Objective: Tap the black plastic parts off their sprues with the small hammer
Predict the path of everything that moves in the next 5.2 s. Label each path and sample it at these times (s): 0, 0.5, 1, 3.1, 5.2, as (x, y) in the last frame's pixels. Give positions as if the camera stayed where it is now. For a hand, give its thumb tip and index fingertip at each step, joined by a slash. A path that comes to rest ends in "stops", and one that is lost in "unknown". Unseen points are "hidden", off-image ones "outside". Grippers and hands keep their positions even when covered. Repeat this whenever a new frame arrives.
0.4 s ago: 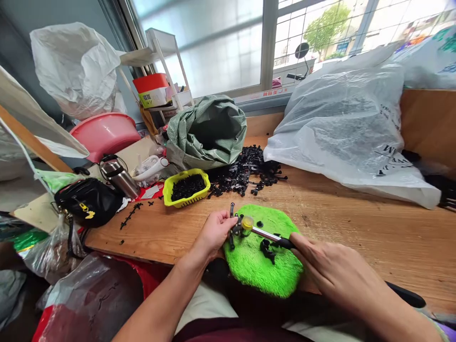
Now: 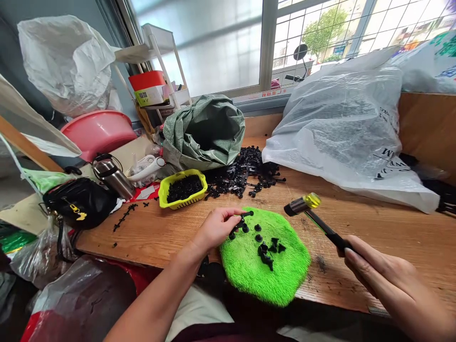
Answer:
small hammer with yellow tip and black grip: (281, 240) (294, 234) (308, 228) hidden hidden
black plastic sprue: (239, 222) (243, 227) (245, 229) (249, 217) hidden
left hand: (244, 220)/(250, 217) (249, 224)/(254, 222) (245, 223)/(251, 221) (261, 219)/(243, 213) (259, 192)/(263, 187)

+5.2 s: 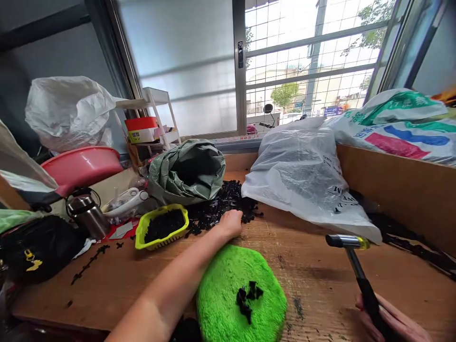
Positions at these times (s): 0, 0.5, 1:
left hand: (238, 227)/(243, 222) (224, 232)/(234, 226) (237, 235)/(248, 232)

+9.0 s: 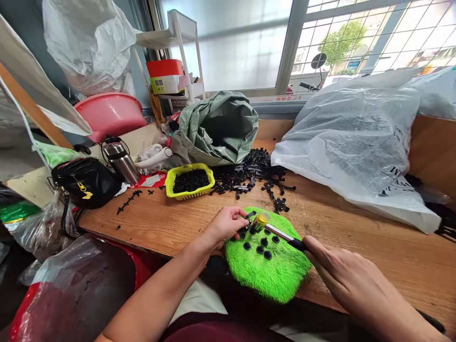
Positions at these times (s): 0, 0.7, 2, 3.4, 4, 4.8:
small hammer with yellow tip and black grip: (288, 238) (305, 254) (294, 250) (297, 258) (295, 259) hidden
black plastic sprue: (247, 223) (239, 230) (238, 228) (247, 248) (247, 248) (243, 248)
left hand: (249, 223)/(247, 220) (249, 231)/(238, 224) (250, 231)/(236, 223) (251, 243)/(253, 242) (250, 243)/(253, 248) (248, 244)/(249, 246)
right hand: (312, 253)/(301, 251) (329, 279)/(309, 261) (314, 274)/(299, 273) (337, 280)/(319, 272) (335, 280)/(320, 279) unknown

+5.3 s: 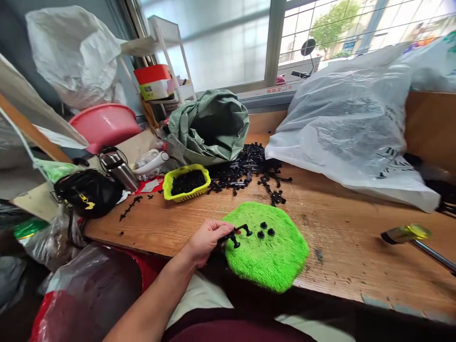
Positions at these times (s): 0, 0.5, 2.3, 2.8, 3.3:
small hammer with yellow tip and black grip: hidden (266, 247) hidden hidden (331, 256)
black plastic sprue: (234, 234) (215, 227) (241, 226) stops
left hand: (238, 228)/(242, 235) (218, 216)/(224, 227) (251, 230)/(245, 221) (252, 233)/(248, 223) (257, 232)/(247, 222)

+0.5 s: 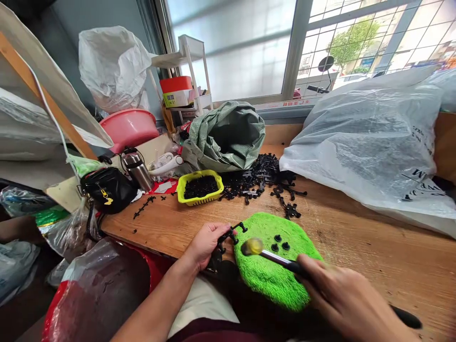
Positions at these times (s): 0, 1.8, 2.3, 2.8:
small hammer with yellow tip and black grip: (282, 261) hidden hidden (354, 279)
black plastic sprue: (229, 235) (256, 236) stops
left hand: (234, 223)/(237, 236) (267, 242)/(260, 231) (268, 245)/(263, 234) (273, 245)/(262, 234)

